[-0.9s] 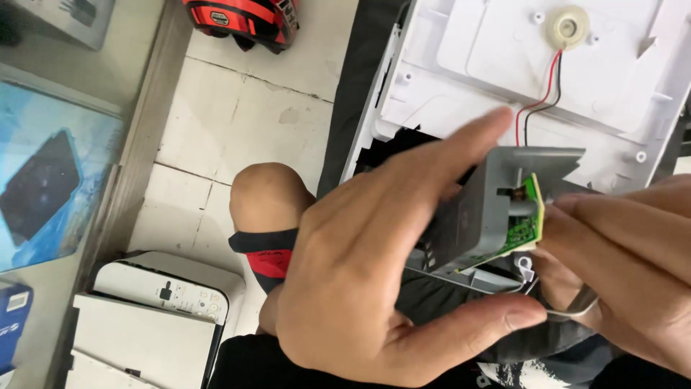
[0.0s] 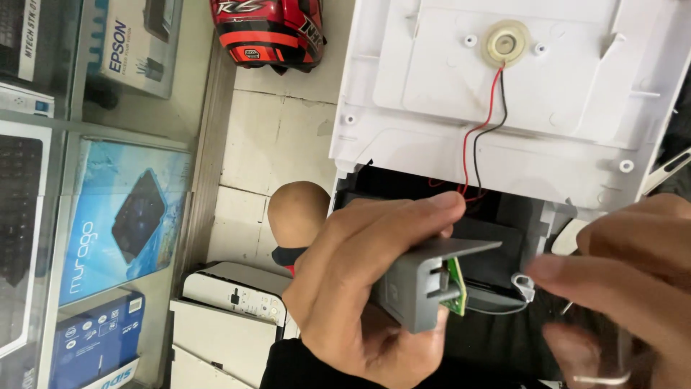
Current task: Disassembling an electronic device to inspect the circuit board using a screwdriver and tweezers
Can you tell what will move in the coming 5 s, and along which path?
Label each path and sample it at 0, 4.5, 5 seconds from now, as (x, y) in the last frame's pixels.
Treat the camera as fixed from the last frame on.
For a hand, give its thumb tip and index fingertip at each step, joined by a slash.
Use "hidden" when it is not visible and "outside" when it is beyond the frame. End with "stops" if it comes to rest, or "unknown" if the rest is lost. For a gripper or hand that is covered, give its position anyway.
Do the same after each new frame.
gray control panel with circuit board: (430, 281) (512, 303) (521, 306)
left hand: (430, 281)/(448, 209) (472, 260)/(519, 241) (514, 266)/(511, 249)

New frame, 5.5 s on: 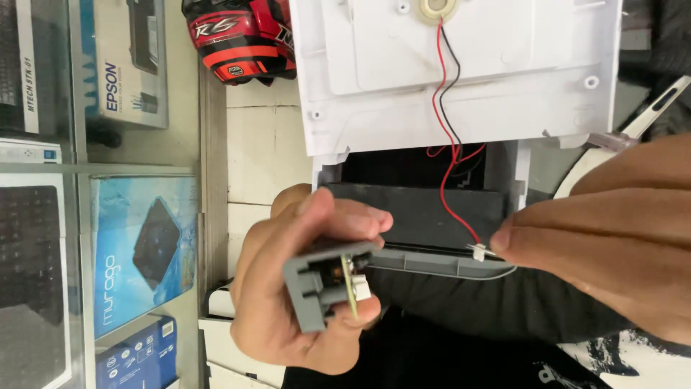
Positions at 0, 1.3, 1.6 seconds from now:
gray control panel with circuit board: (328, 283) (269, 332) (315, 300)
left hand: (363, 298)/(314, 196) outside/(313, 233) (246, 347)/(330, 188)
right hand: (583, 261)/(548, 222) (674, 236)/(686, 187) outside

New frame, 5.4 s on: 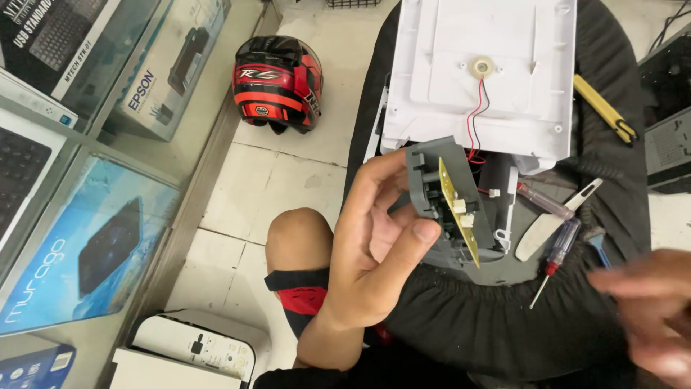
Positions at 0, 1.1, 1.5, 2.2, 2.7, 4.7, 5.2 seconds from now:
gray control panel with circuit board: (448, 203) (461, 188) (461, 188) (467, 202) (486, 209) (497, 201) (488, 197)
curved metal tweezers: hidden (579, 263) (591, 277) (571, 256) (538, 280) hidden hidden
left hand: (429, 223)/(419, 158) (453, 221)/(432, 158) (452, 223)/(430, 158) (451, 229)/(438, 172) (454, 219)/(460, 180) (457, 214)/(453, 182) (452, 211)/(447, 176)
right hand: (634, 353)/(599, 275) (578, 259)/(563, 224) (587, 242)/(589, 290) (580, 256)/(564, 221) (572, 279)/(547, 252) unknown

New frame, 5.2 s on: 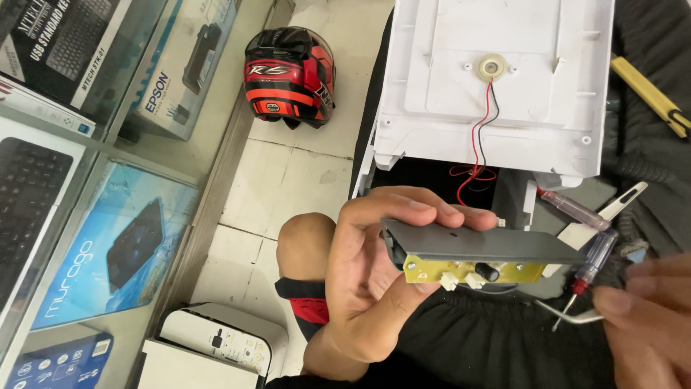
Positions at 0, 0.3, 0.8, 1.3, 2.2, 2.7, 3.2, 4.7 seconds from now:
gray control panel with circuit board: (475, 255) (470, 248) (468, 250) (474, 248) (472, 262) (359, 237) (353, 243) (303, 254)
curved metal tweezers: hidden (562, 311) (637, 330) (642, 325) (659, 280) (673, 241) (609, 250) hidden
white plastic cover with wired disc: (493, 76) (493, 76) (493, 76) (493, 76) (493, 76) (493, 76) (493, 76) (501, 124)
left hand: (430, 269)/(425, 223) (437, 272)/(423, 215) (451, 288)/(423, 211) (453, 285)/(424, 208) (449, 286)/(437, 225) (332, 284)/(279, 194) (330, 283)/(311, 207) (283, 293)/(285, 211)

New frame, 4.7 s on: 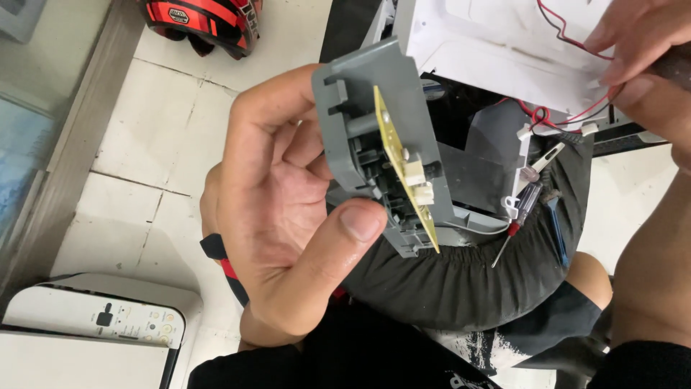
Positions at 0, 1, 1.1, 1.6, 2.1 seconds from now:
gray control panel with circuit board: (389, 151) (482, 177) (487, 180) (505, 206) (508, 217)
left hand: (369, 208)/(337, 89) (445, 198)/(444, 101) (448, 197)/(455, 102) (454, 204)/(488, 119) (453, 213)/(490, 129)
right hand: (622, 75)/(619, 71) (624, 124)/(570, 106) (602, 97)/(579, 99) (608, 80)/(591, 84) (610, 71)/(591, 74)

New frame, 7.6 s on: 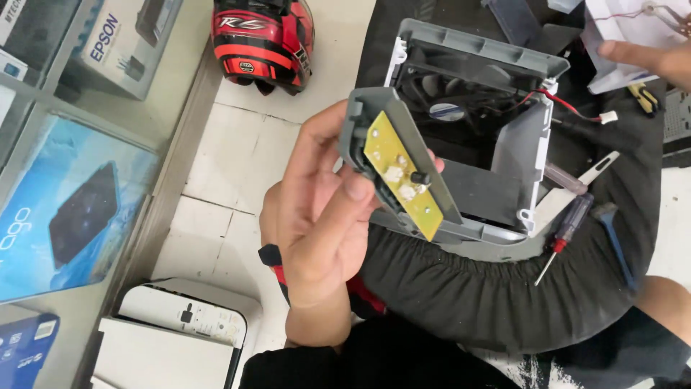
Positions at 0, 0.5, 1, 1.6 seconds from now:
gray control panel with circuit board: (399, 164) (390, 169) (440, 170) (465, 211)
curved metal tweezers: hidden hidden (624, 185) (571, 295)
left hand: (359, 181)/(362, 106) (378, 199)/(334, 132) (424, 203)/(383, 141) (446, 212)/(414, 165)

